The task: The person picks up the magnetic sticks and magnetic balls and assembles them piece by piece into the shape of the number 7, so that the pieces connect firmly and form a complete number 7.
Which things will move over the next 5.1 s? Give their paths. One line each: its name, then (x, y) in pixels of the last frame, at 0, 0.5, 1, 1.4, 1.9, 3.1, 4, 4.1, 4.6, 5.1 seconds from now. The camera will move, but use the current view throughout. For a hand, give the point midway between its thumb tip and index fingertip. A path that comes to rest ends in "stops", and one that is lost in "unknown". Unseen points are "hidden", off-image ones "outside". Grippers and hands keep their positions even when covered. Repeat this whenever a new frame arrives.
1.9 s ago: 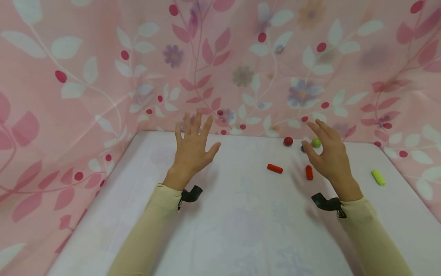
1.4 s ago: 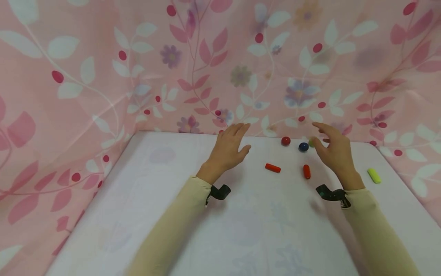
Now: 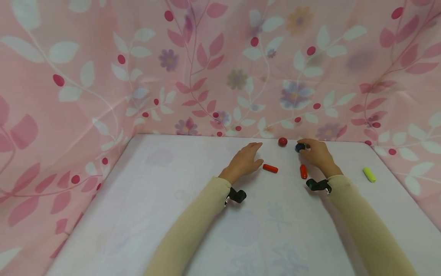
blue magnetic ball: (300, 148) (300, 148) (299, 146) (293, 146) (279, 151) (228, 173) (221, 177) stops
right hand: (299, 147) (301, 148) (298, 146) (292, 146) (279, 151) (228, 174) (220, 178) (221, 178) (231, 166) (243, 167)

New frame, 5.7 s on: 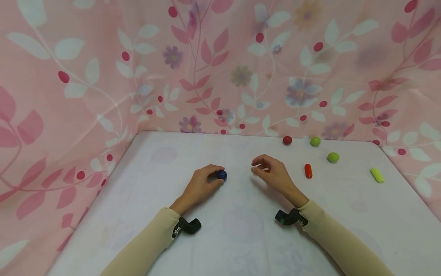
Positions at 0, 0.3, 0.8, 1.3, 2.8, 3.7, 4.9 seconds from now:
right hand: (251, 167) (251, 168) (255, 166) (270, 160) (275, 167) (278, 164) (276, 163)

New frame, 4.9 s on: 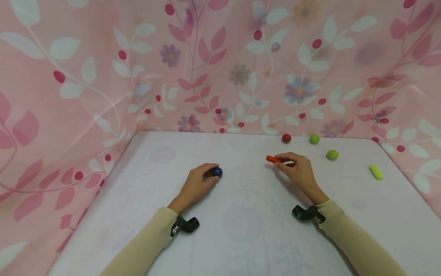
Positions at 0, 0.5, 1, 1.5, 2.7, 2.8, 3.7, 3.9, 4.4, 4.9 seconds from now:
red magnetic stick: (274, 159) (270, 153) (260, 151) (253, 151) (238, 155) (237, 155) (231, 164) stops
right hand: (275, 161) (272, 154) (261, 152) (254, 152) (238, 155) (237, 156) (231, 165) stops

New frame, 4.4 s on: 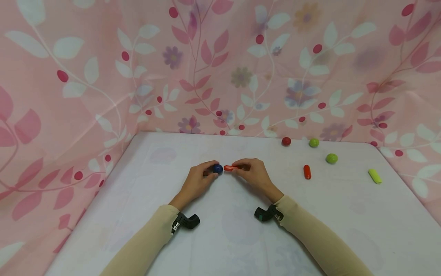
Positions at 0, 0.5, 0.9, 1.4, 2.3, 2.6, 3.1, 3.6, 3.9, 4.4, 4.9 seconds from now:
blue magnetic ball: (218, 169) (218, 169) (217, 169) (219, 169) (224, 167) (227, 167) stops
red magnetic stick: (231, 169) (231, 169) (230, 170) (230, 169) (236, 168) (239, 167) stops
left hand: (217, 169) (216, 169) (217, 170) (218, 170) (224, 168) (227, 168) stops
right hand: (231, 169) (230, 170) (230, 170) (231, 170) (236, 168) (239, 168) stops

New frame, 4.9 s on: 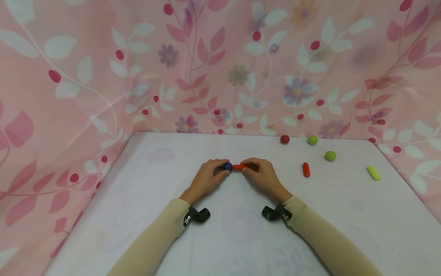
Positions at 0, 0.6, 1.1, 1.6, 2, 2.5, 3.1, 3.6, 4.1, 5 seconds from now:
right hand: (240, 168) (240, 167) (240, 168) (244, 164) (250, 161) (250, 164) stops

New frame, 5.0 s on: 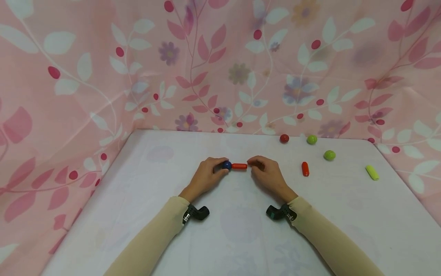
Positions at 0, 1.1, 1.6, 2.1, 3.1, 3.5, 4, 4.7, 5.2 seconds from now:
right hand: (249, 166) (273, 143) (283, 137) (288, 136) (286, 140) stops

